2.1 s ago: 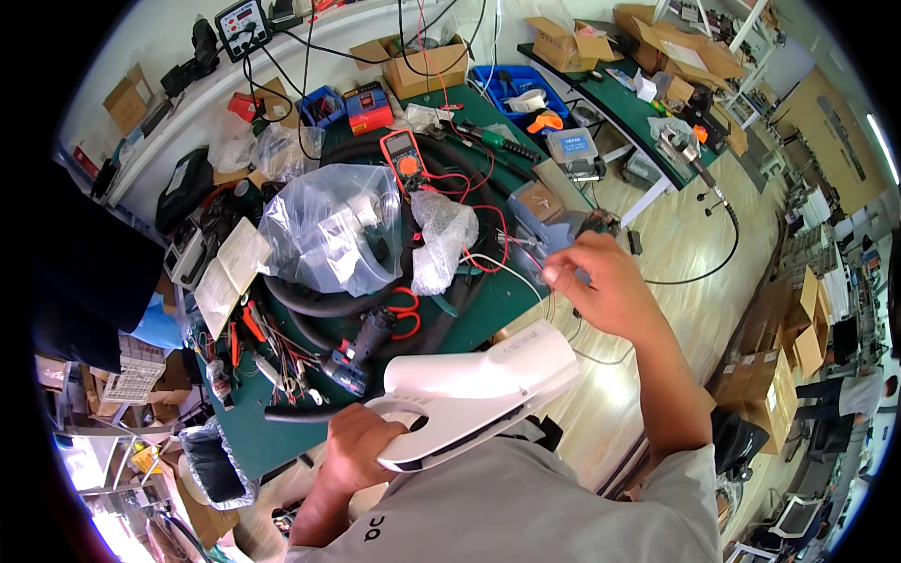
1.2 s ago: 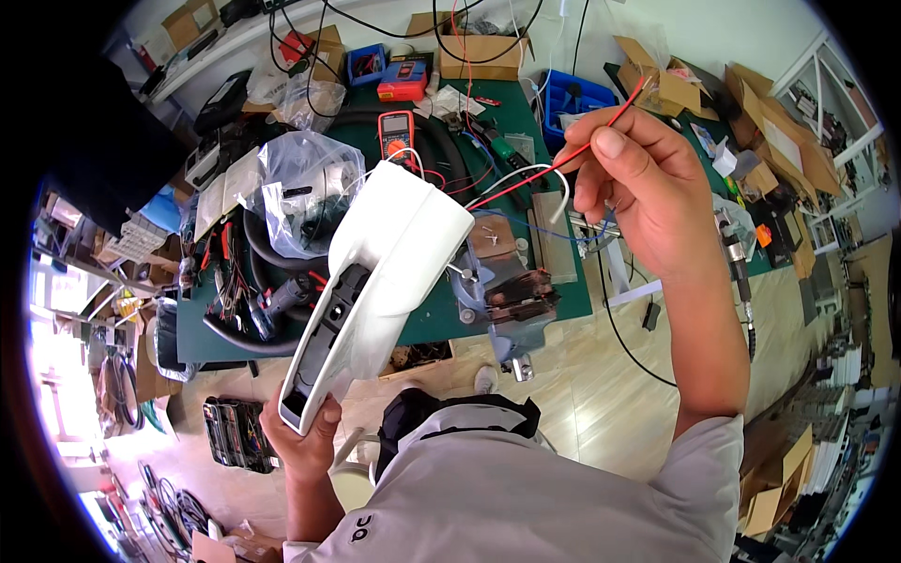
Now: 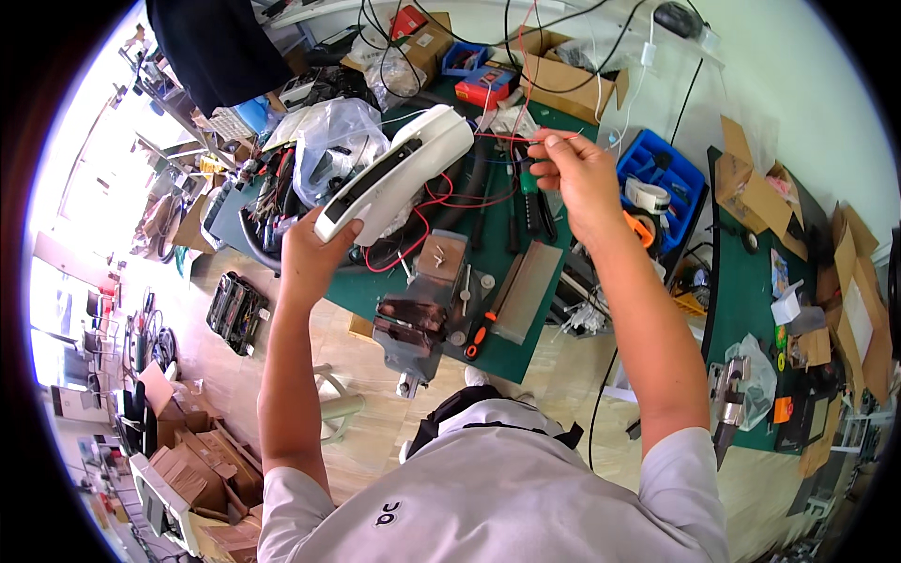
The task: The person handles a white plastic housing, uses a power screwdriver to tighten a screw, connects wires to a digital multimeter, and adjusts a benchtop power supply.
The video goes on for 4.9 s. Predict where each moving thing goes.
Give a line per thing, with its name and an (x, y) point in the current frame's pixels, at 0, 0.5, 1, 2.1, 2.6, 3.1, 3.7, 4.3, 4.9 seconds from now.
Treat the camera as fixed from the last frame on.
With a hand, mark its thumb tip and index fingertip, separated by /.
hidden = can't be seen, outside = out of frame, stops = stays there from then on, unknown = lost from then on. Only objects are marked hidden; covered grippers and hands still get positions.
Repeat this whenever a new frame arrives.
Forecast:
white plastic housing with wires: (398, 169) (417, 148) (433, 154) (461, 142) (439, 157) (465, 114) stops
green and black crimping tool: (529, 190) (529, 190) (529, 190) (529, 190) (529, 190) (529, 190) (530, 170) (545, 163) (538, 142)
left hand: (360, 222)/(350, 216) (395, 199)/(380, 196) (403, 194)/(377, 196) (430, 205)/(427, 183) (405, 215)/(415, 189) (491, 176)/(492, 159) (486, 171)/(482, 172) (474, 156)/(472, 159) (472, 142)/(468, 146)
right hand: (551, 137)/(534, 137) (504, 124)/(492, 130) (492, 148)/(484, 152) (502, 168)/(494, 172) (492, 173)/(485, 177) (496, 170)/(491, 170) (514, 216)/(532, 186) (545, 204)/(551, 174) (484, 202)/(480, 193)

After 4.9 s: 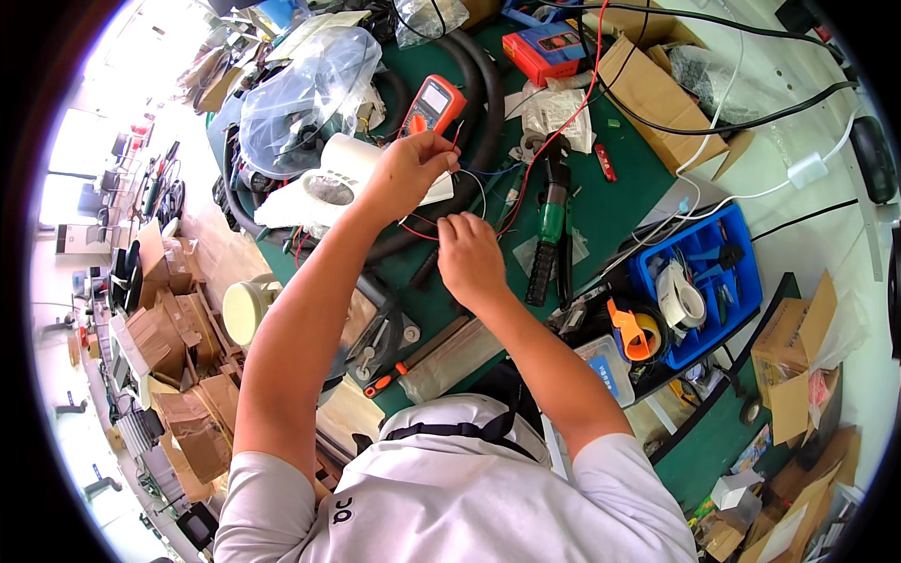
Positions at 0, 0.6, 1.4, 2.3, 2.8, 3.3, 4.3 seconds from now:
white plastic housing with wires: (355, 175) (380, 169) (335, 140) (329, 161) (307, 171) (312, 182) (340, 156)
red test lead with alligator clip: (546, 144) (552, 145) (549, 133) (561, 153) (533, 148) (545, 140) (573, 131)
black test lead with alligator clip: hidden hidden hidden (438, 225) (376, 163) (421, 173) (506, 196)
left hand: (453, 157)/(451, 156) (391, 193)/(382, 176) (318, 193)/(309, 166) (328, 208)/(314, 189) (323, 215)/(308, 196) (304, 226)/(305, 196) (332, 188)/(335, 159)
right hand: (445, 241)/(446, 224) (448, 212)/(452, 214) (447, 234)/(457, 238) (450, 242)/(460, 236) (408, 178)/(398, 181) (549, 190)/(501, 195) (517, 225)/(499, 219)

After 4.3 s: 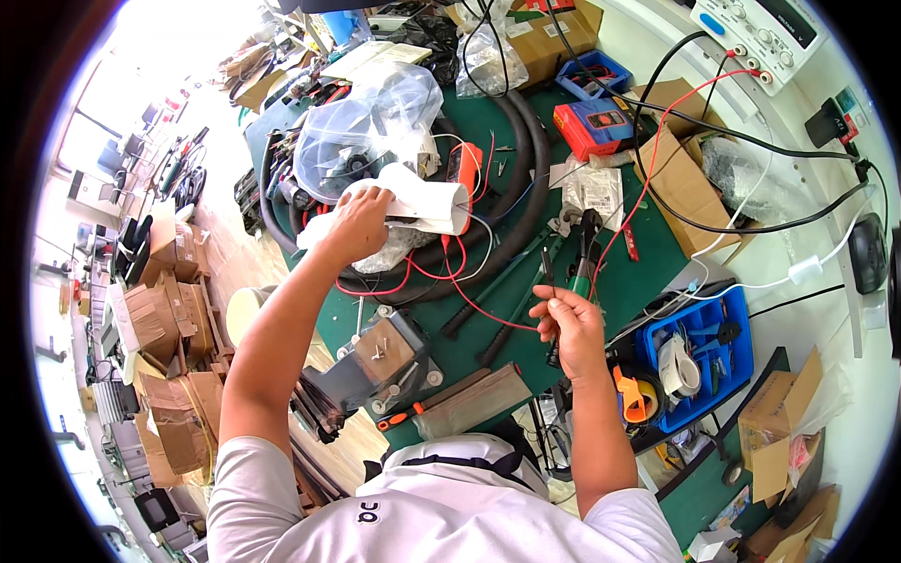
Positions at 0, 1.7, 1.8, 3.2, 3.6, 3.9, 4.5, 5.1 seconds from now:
white plastic housing with wires: (408, 204) (415, 200) (414, 200) (319, 180) (340, 183) (405, 222) (410, 227) (411, 232)
red test lead with alligator clip: (622, 225) (617, 239) (616, 239) (614, 239) (618, 235) (612, 229) (616, 234) (609, 248)
black test lead with alligator clip: (548, 267) (445, 298) (444, 300) hidden hidden (505, 317) (528, 326) hidden
left hand: (380, 225)/(387, 197) (429, 211)/(436, 224) (423, 206)/(432, 219) (290, 192)/(306, 192) (320, 196)/(333, 196) (400, 226)/(404, 229) (403, 247)/(396, 246) (487, 319)/(490, 304)
right hand: (554, 296)/(538, 287) (460, 311)/(465, 305) (459, 312)/(464, 307) (444, 234)/(459, 240) (461, 252)/(475, 256) (520, 308)/(531, 314) (547, 320)/(551, 323) (520, 339)/(529, 339)

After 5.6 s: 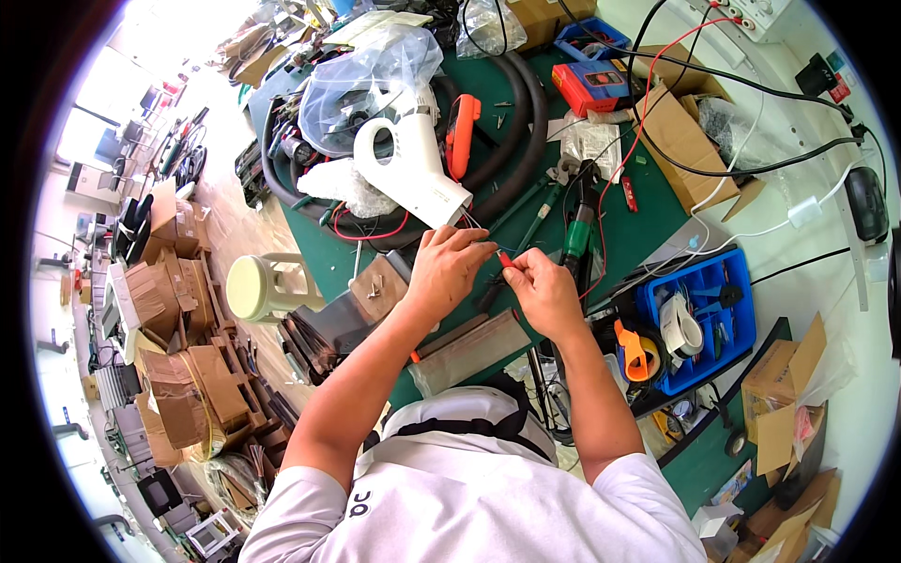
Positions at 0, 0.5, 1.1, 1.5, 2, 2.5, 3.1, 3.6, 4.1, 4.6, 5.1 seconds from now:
red test lead with alligator clip: (604, 194) (604, 194) (603, 194) (602, 196) (600, 197) (598, 202) (610, 191) (616, 183) (601, 205) (603, 200) (594, 213)
black test lead with alligator clip: hidden hidden (520, 289) (527, 269) (524, 272) (519, 274) (513, 277) (597, 244) (525, 254) (579, 232) (620, 249)
left hand: (483, 257)/(491, 247) (482, 259)/(491, 250) (480, 259)/(483, 249) (489, 261)/(493, 249) (486, 260)/(487, 251) (485, 262)/(486, 253) (480, 261)/(480, 253) (470, 255)/(472, 245) (471, 253)/(470, 244) (441, 250)/(437, 229) (452, 312)/(449, 300)
right hand: (507, 270)/(517, 270) (506, 269)/(515, 272) (525, 299)/(530, 281) (506, 268)/(517, 245) (501, 273)/(500, 259) (500, 271)/(500, 271) (503, 287)/(512, 269) (592, 246)/(590, 242) (524, 261)/(522, 254) (576, 243)/(569, 231) (617, 258)/(607, 246)

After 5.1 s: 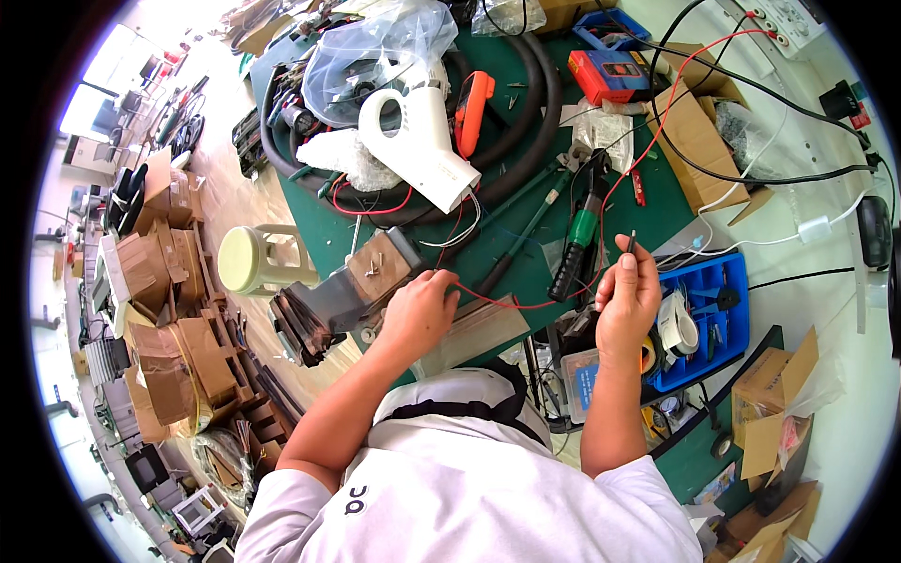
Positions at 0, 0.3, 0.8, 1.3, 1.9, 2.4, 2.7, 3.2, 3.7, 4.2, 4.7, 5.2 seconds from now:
black test lead with alligator clip: (631, 243) (655, 273) (625, 288) (649, 250) (678, 58) (624, 53) (546, 225) (528, 264) (537, 272) (529, 255) (541, 241) (539, 243)
left hand: (452, 295)/(449, 282) (471, 273)/(458, 243) (490, 267)/(477, 248) (495, 217)/(496, 211) (455, 199)/(459, 196) (460, 210)/(461, 205) (467, 230)/(466, 225) (477, 238)/(474, 234) (478, 235)/(476, 230) (484, 240)/(481, 234) stops
right hand: (628, 252)/(618, 238) (650, 284)/(635, 267) (621, 300)/(609, 284) (642, 257)/(637, 239) (704, 39)/outside (616, 55)/(627, 67) (549, 232)/(537, 233) (526, 276)/(522, 266) (534, 275)/(532, 284) (529, 271)/(527, 273) (538, 257)/(539, 263) (537, 257)/(538, 265)

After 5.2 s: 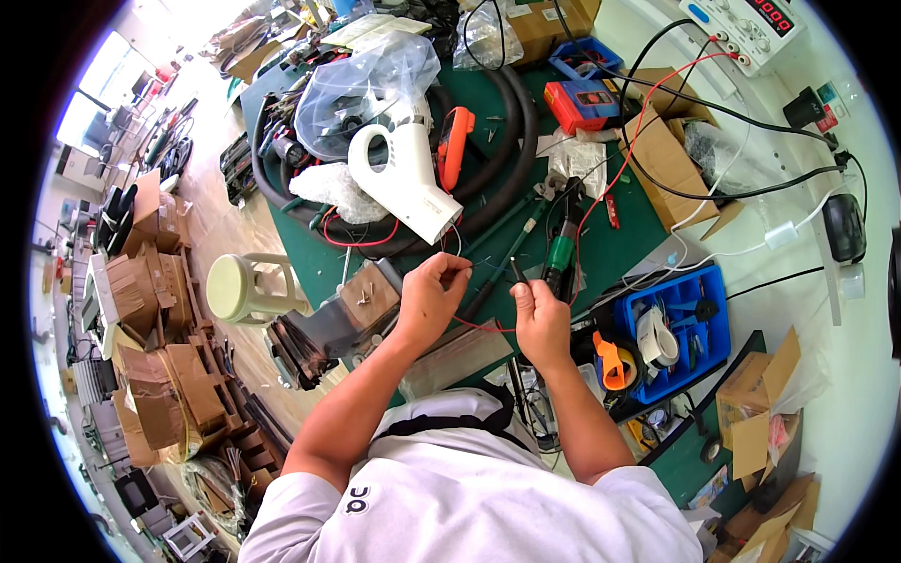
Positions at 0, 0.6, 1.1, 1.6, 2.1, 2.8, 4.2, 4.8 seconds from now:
black test lead with alligator clip: (518, 270) (522, 269) (515, 272) (522, 275) (515, 279) (527, 288) (473, 309) hidden
left hand: (465, 274)/(463, 269) (466, 274)/(464, 269) (464, 276)/(462, 271) (463, 278)/(461, 273) (464, 278)/(462, 272) (453, 267)/(452, 262) (432, 228)/(430, 223) (427, 222)/(426, 219)
right hand: (516, 284)/(518, 291) (513, 285)/(516, 293) (512, 286)/(512, 294) (514, 287)/(515, 293) (511, 293)/(509, 300) (516, 295)/(518, 306) (467, 313)/(483, 309) (437, 319)/(443, 306)

